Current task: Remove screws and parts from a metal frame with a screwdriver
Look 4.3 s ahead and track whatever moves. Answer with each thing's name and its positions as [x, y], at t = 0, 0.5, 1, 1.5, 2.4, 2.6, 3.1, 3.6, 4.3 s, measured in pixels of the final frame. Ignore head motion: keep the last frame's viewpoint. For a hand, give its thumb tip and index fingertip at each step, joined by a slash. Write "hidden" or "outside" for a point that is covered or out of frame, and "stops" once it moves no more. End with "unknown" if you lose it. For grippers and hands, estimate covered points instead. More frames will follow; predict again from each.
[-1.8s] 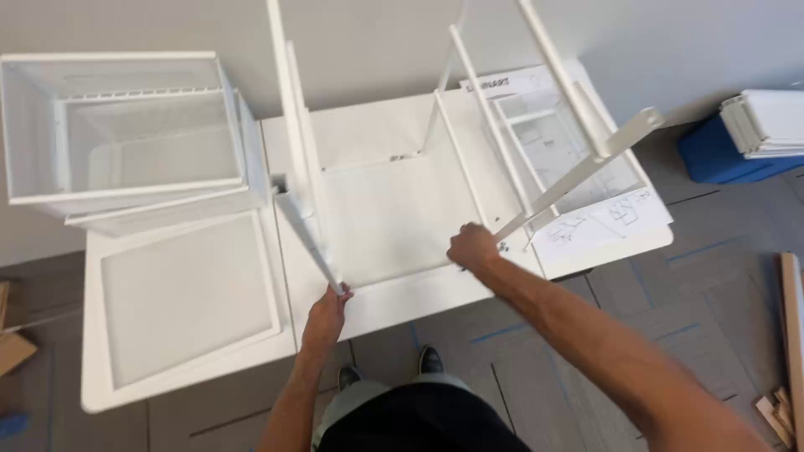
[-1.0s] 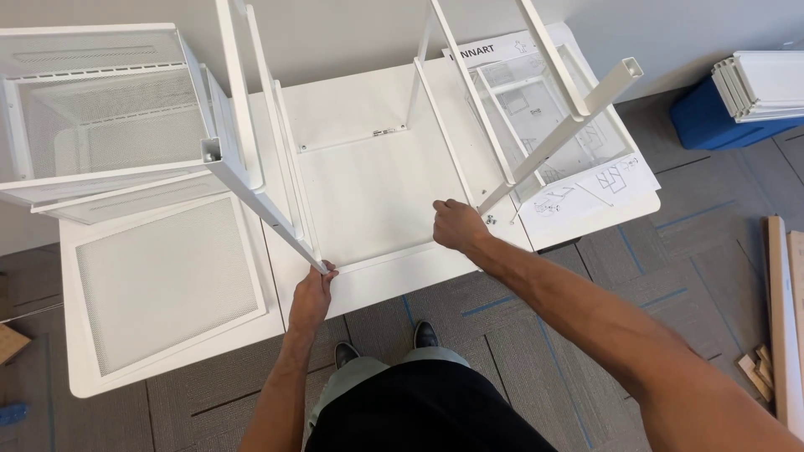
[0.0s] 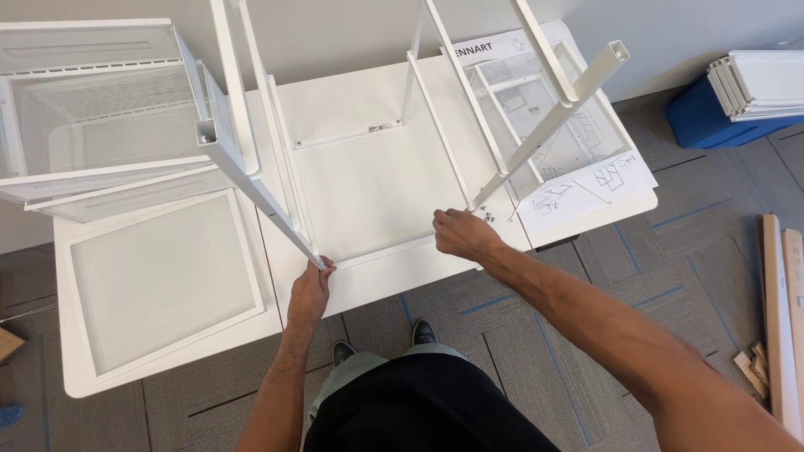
right hand: [456, 232]/[457, 235] [452, 224]/[454, 224] [449, 229]/[443, 232] [455, 240]/[453, 236] [457, 230]/[454, 230] [455, 220]/[447, 220] [453, 222]/[452, 221] [453, 218]/[450, 220] [449, 228]/[444, 227]

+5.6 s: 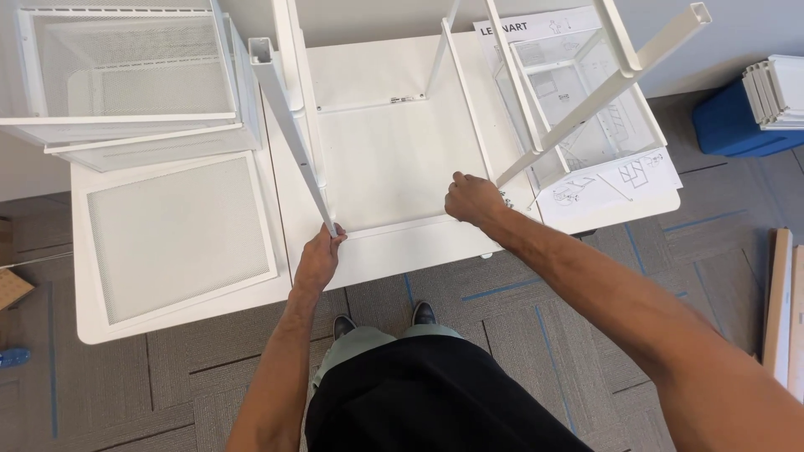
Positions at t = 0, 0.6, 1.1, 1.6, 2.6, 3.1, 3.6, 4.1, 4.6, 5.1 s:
orange-handled screwdriver: hidden hidden hidden hidden hidden hidden hidden hidden [474, 211] [491, 254]
left hand: [345, 234]/[340, 233] [345, 234]/[340, 233] [344, 234]/[340, 233] [345, 233]/[341, 233] [344, 235]/[340, 233] [343, 234]/[339, 233] [343, 235]/[340, 234] [344, 234]/[340, 233] [343, 235]/[340, 233] [367, 270]/[356, 266]
right hand: [471, 204]/[469, 202] [465, 206]/[452, 206] [469, 211]/[470, 213] [468, 209]/[458, 207] [475, 213]/[471, 212] [478, 216]/[471, 213] [474, 219]/[466, 216] [476, 221]/[465, 217] [480, 223]/[472, 217] [493, 265]/[499, 252]

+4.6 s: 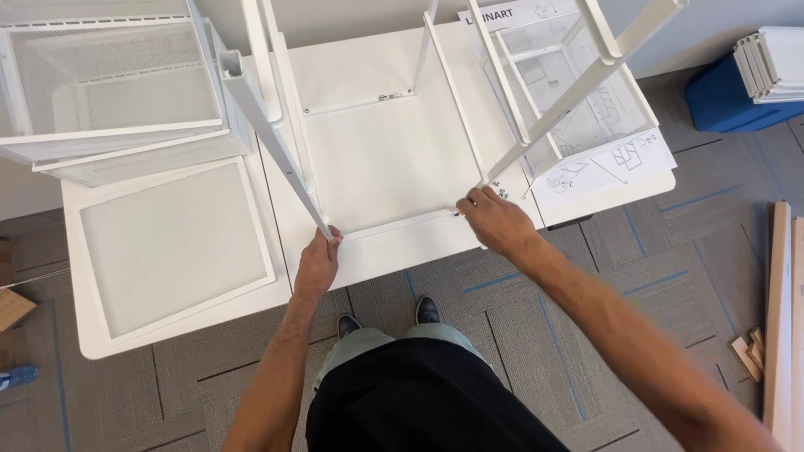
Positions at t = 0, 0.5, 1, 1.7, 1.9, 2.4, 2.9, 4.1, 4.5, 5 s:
white metal frame: [397, 95] [398, 106] [357, 103] [359, 97] [365, 99] [374, 84] [374, 84] [387, 93] [397, 82] [382, 84]
orange-handled screwdriver: [470, 205] [489, 247] [510, 224] [523, 201] [504, 200] [498, 226] [509, 204] [509, 204] [521, 155] [454, 255]
left hand: [340, 237]/[337, 235] [366, 270]/[355, 267] [448, 219]/[451, 211] [451, 216]/[453, 209] [450, 217]/[451, 212] [476, 222]/[475, 221] [491, 213]/[494, 227] [334, 245]/[338, 233] [385, 259]/[382, 249] [240, 147]/[199, 114]
right hand: [476, 217]/[468, 211] [491, 258]/[497, 245] [511, 231]/[511, 223] [493, 207]/[492, 192] [478, 201]/[477, 193] [482, 234]/[476, 228] [497, 211]/[495, 210] [481, 206]/[483, 195] [496, 152]/[499, 149] [425, 252]/[427, 226]

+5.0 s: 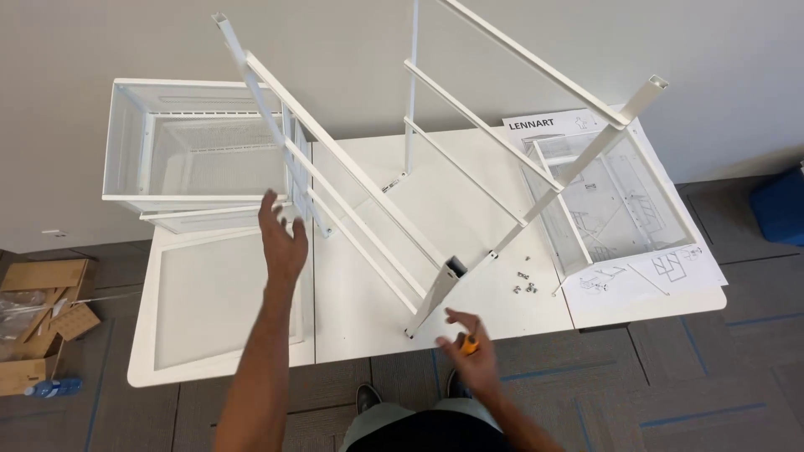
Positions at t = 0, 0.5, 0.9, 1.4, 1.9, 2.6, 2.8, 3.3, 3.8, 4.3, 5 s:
white metal frame: [421, 182] [425, 184] [424, 160] [425, 158] [437, 171] [448, 182] [452, 179] [439, 195] [453, 190] stops
orange-handled screwdriver: [470, 344] [462, 344] [519, 275] [545, 194] [501, 323] [527, 298] [538, 287] [467, 336] [403, 304] [388, 303] [389, 300]
left hand: [296, 221]/[270, 192] [299, 212]/[302, 191] [328, 244]/[323, 231] [436, 290]/[424, 279] [339, 236]/[307, 212] [372, 297]/[367, 288] [387, 307]/[381, 297] [391, 306]/[380, 297] [379, 307]/[376, 301] stops
right hand: [441, 337]/[447, 311] [442, 333]/[442, 324] [502, 268]/[510, 262] [537, 202]/[542, 175] [478, 316]/[480, 296] [509, 288]/[518, 282] [519, 280]/[527, 275] [472, 348]/[466, 323] [401, 310]/[404, 304] [397, 308]/[397, 304] [386, 303]/[404, 306]

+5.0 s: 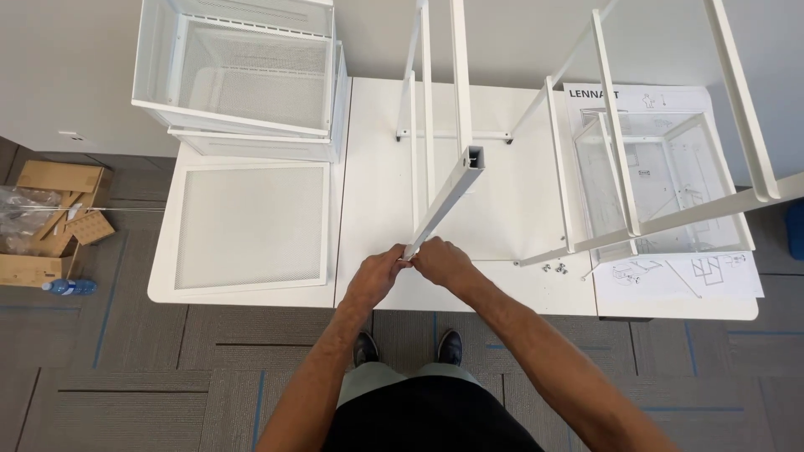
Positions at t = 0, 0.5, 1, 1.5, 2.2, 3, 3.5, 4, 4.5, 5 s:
right hand: [413, 260]/[430, 266] [422, 250]/[424, 249] [436, 265]/[422, 259] [430, 254]/[431, 244] [412, 258]/[418, 257] [424, 263]/[424, 257] [428, 261]/[426, 251] [418, 265]/[421, 255] [427, 267]/[418, 254] [409, 261]/[421, 248]

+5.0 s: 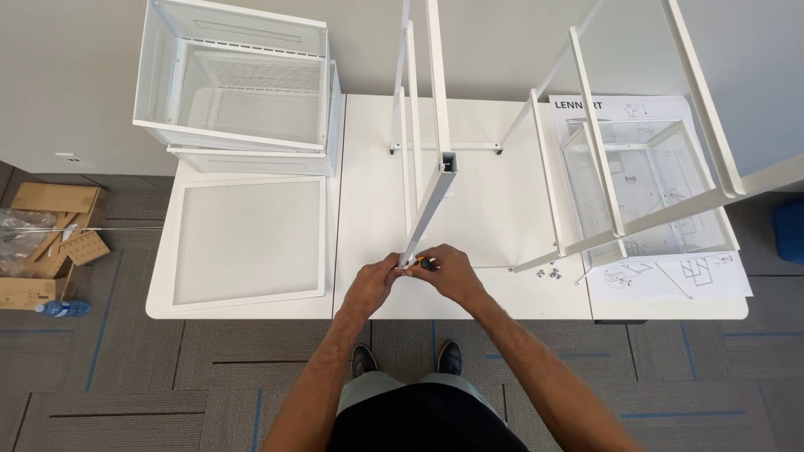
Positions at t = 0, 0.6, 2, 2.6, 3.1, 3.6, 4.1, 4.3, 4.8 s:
orange-handled screwdriver: [423, 264] [413, 266] [413, 267] [465, 252] [513, 265] stops
left hand: [402, 271]/[402, 264] [402, 271]/[402, 265] [393, 266]/[394, 260] [398, 269]/[395, 255] [417, 294]/[432, 274] [411, 280]/[417, 272] stops
right hand: [406, 269]/[417, 257] [418, 272]/[413, 268] [418, 275]/[413, 272] [465, 264]/[463, 250] [520, 275]/[521, 260] stops

